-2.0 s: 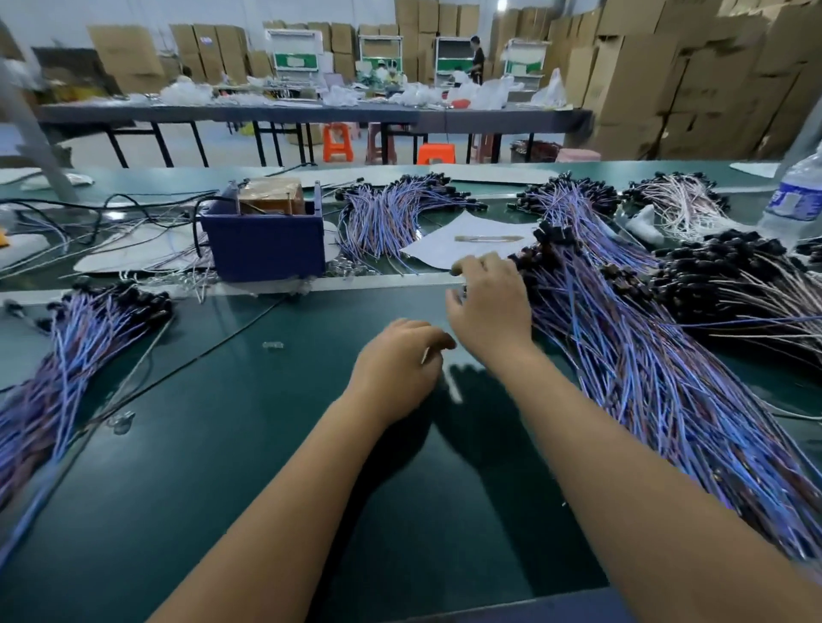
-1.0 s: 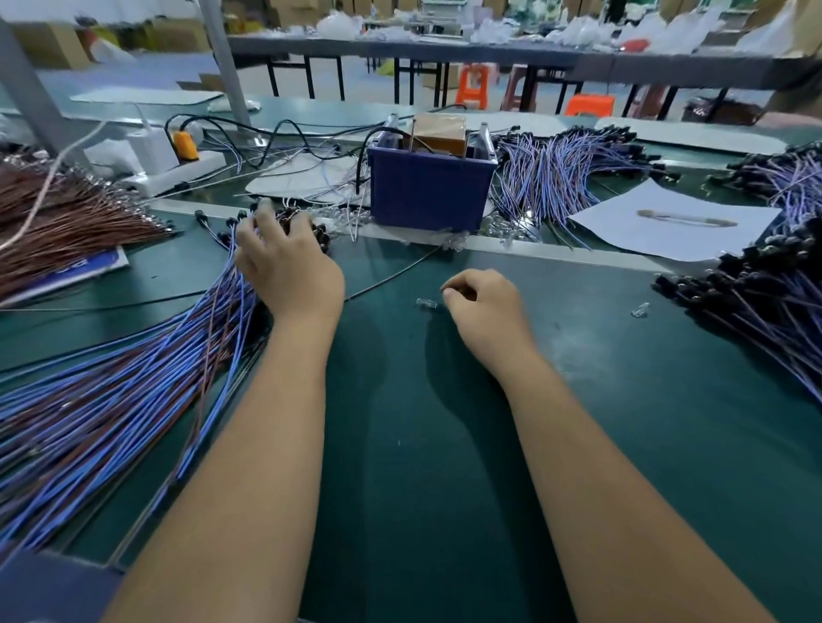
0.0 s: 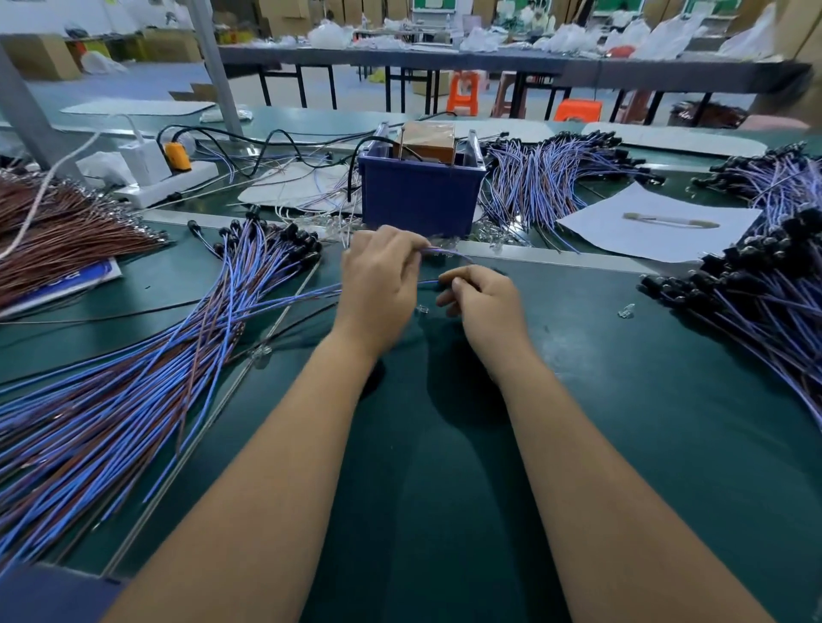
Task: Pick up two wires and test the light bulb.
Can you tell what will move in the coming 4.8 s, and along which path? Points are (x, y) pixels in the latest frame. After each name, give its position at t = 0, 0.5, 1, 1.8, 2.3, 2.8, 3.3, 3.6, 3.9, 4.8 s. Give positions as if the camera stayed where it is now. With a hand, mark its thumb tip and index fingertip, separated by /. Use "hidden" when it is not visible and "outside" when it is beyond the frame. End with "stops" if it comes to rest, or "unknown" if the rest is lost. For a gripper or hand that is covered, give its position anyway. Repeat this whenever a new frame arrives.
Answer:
blue and brown wire pair with black bulb socket: (417, 251) (444, 290) (455, 244) (453, 331) (411, 332) (399, 321) stops
blue and brown wire pair with black bulb socket: (302, 298) (319, 279) stops
left hand: (411, 250)/(421, 248) (411, 272)/(420, 242) (405, 237)/(373, 233) (463, 301)/(454, 323) (407, 262)/(415, 232) (391, 254)/(391, 225) (383, 236)/(382, 208) (375, 232)/(372, 203) (388, 239)/(386, 217) (392, 243)/(391, 219)
right hand: (458, 282)/(438, 282) (437, 255)/(427, 248) (459, 261)/(461, 257) (443, 271)/(432, 279) (486, 250)/(467, 256) (480, 249)/(477, 231) (474, 249)/(470, 233) (472, 251)/(467, 234) (469, 250)/(465, 235) (467, 246)/(462, 230)

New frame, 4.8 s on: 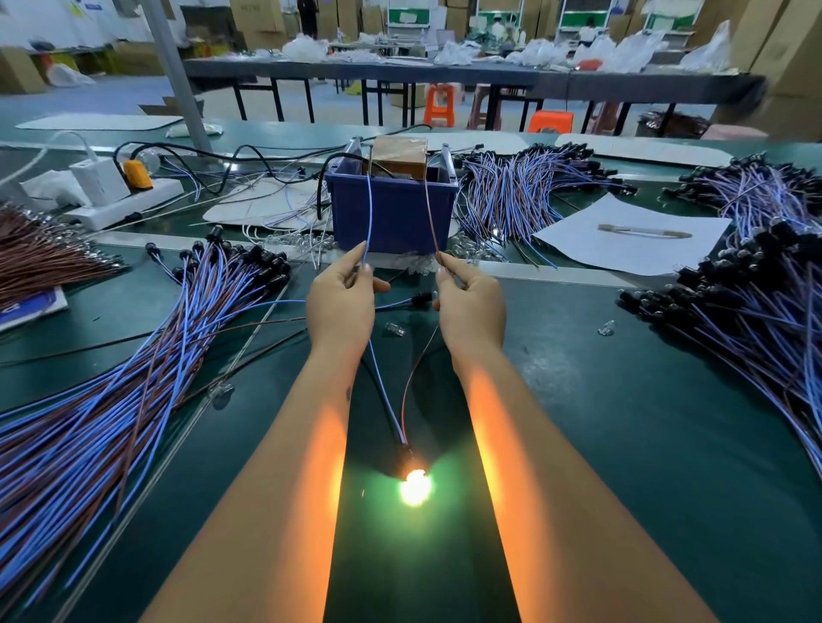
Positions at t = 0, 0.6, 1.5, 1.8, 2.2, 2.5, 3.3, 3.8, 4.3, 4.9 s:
blue and brown wire pair with black bulb socket: (371, 344) (377, 345) (400, 264) (467, 321) (718, 389) outside hidden hidden hidden hidden
blue and brown wire pair with black bulb socket: (286, 302) (286, 302) (286, 302) (286, 302) (286, 302) (286, 302) (305, 297) (414, 289) (442, 293) (451, 295)
left hand: (363, 263)/(363, 238) (387, 264)/(396, 250) (345, 254)/(346, 266) (449, 316)/(445, 316) (728, 407)/(716, 408) (763, 448)/(805, 448) (367, 298)/(381, 299) (355, 278)/(386, 287) (448, 311)/(467, 325) (413, 287)/(422, 284)
right hand: (442, 265)/(437, 248) (419, 270)/(410, 242) (448, 248)/(427, 243) (520, 256)/(498, 282) (684, 251)/(670, 299) outside (407, 318)/(403, 282) (435, 302)/(433, 316) (434, 288)/(425, 299) (446, 290)/(442, 271)

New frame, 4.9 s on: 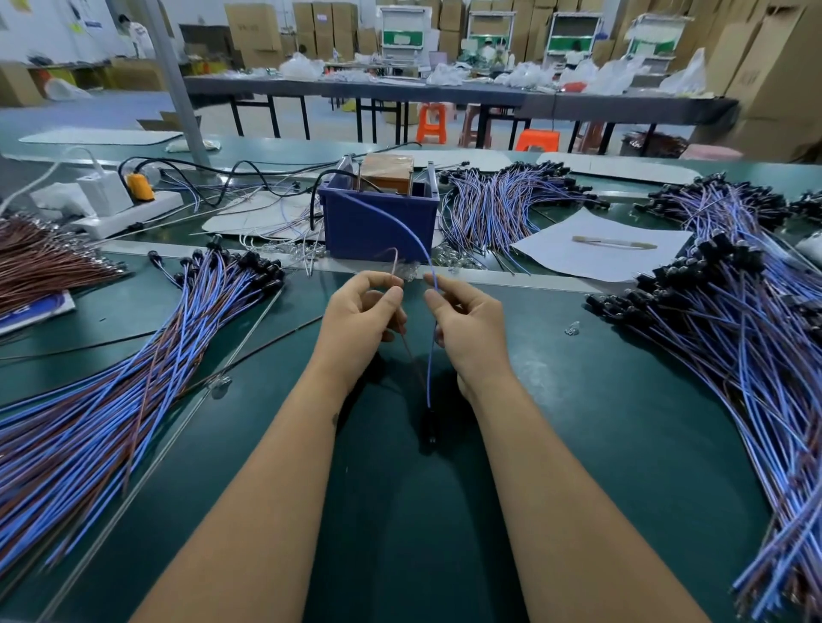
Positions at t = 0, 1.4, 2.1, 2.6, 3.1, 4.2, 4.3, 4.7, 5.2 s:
blue and brown wire pair with black bulb socket: (432, 298) (451, 309) stops
left hand: (395, 289)/(403, 286) (322, 298)/(323, 283) (313, 299)/(316, 291) (311, 298)/(314, 290) (311, 301)/(314, 292) (337, 276)/(355, 269) (341, 279)/(359, 274) stops
right hand: (426, 292)/(422, 275) (455, 294)/(459, 261) (448, 302)/(438, 267) (449, 304)/(436, 272) (452, 305)/(438, 276) stops

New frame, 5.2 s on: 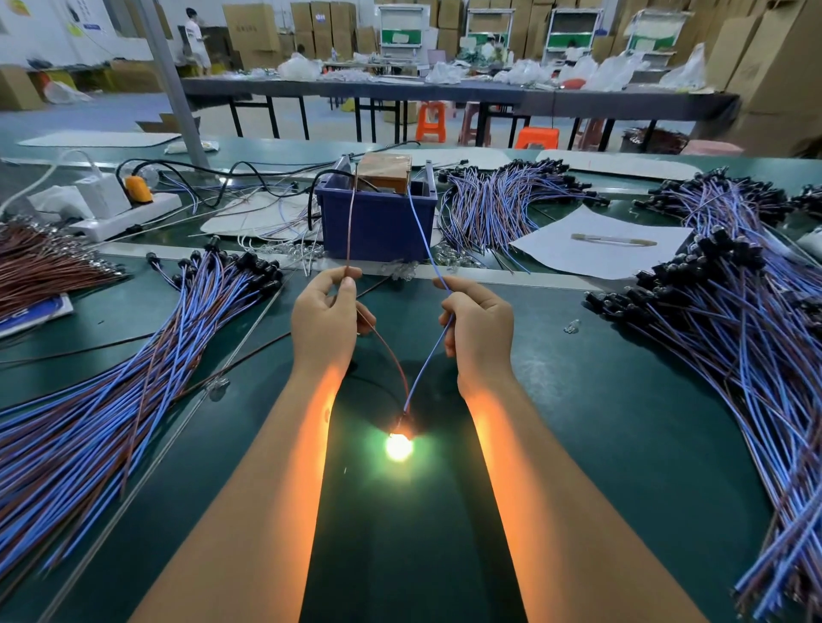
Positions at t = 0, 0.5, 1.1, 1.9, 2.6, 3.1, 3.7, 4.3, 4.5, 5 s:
blue and brown wire pair with black bulb socket: (451, 312) (451, 313) (424, 314) (401, 323) (368, 315) (386, 307) (544, 393) outside (690, 374) (690, 374)
left hand: (344, 281)/(358, 274) (343, 281)/(358, 273) (355, 281)/(369, 277) (376, 284)/(400, 287) (356, 268)/(358, 284) (414, 303)/(409, 307) (533, 379)/(532, 381) (763, 458)/(805, 440) (676, 424)/(708, 424) (302, 311)/(308, 288)
right hand: (447, 307)/(432, 279) (449, 306)/(432, 279) (426, 303)/(411, 274) (388, 316)/(374, 290) (381, 332)/(370, 271) (438, 278)/(435, 269) (520, 291)/(506, 296) (759, 323)/(750, 306) (710, 305)/(704, 282) (367, 319)/(362, 303)

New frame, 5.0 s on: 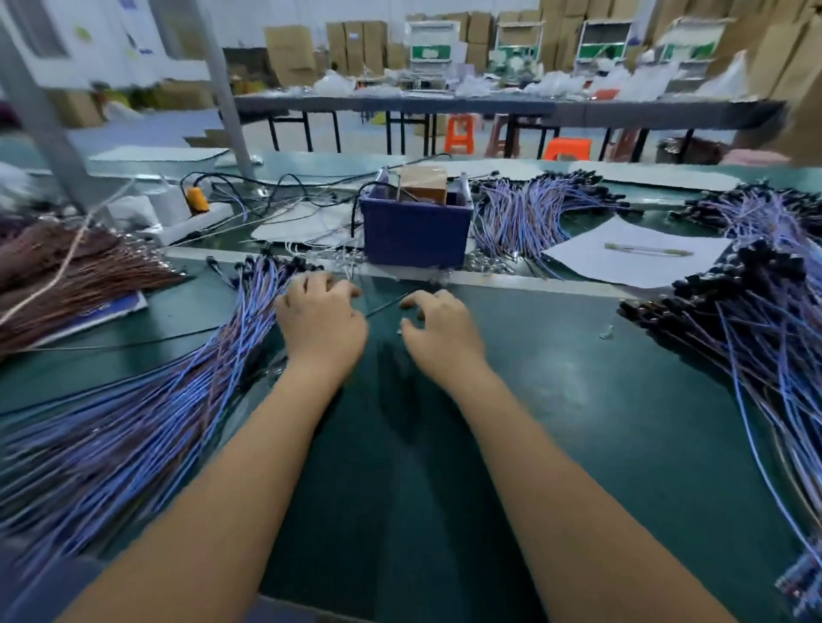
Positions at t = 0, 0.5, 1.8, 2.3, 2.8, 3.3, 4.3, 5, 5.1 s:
blue and brown wire pair with black bulb socket: hidden (244, 310) (488, 334) (445, 324) (419, 334) (394, 340) (388, 338) (389, 322) (393, 321)
left hand: (348, 310)/(353, 289) (264, 289)/(258, 275) (492, 323)/(533, 310) (433, 293)/(444, 296) (413, 289)/(421, 285) (376, 278)/(384, 282) (370, 278)/(375, 276) (381, 278)/(385, 278) (384, 278)/(389, 278)
right hand: (408, 319)/(403, 305) (412, 328)/(400, 329) unknown

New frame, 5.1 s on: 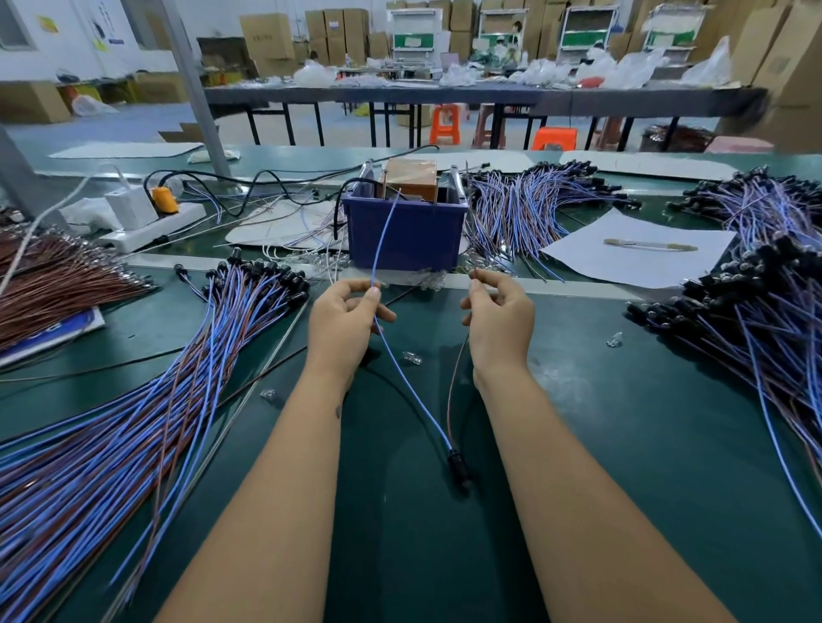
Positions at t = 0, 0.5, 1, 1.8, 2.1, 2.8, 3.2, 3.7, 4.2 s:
blue and brown wire pair with black bulb socket: (383, 334) (363, 336) (378, 339) (379, 339) (379, 341) (418, 337) (396, 283) (478, 306) outside
left hand: (372, 286)/(377, 287) (344, 284)/(353, 286) (363, 286)/(370, 288) (368, 283)/(376, 284) (368, 283)/(376, 285) (382, 276)/(388, 284) (346, 275)/(351, 281) (435, 312)/(442, 314) outside
right hand: (473, 282)/(469, 272) (466, 288)/(456, 277) (467, 290)/(456, 281) (467, 294)/(456, 287) (463, 292)/(453, 284) (429, 302)/(417, 287) (447, 275)/(423, 274) (577, 249)/(544, 271) outside

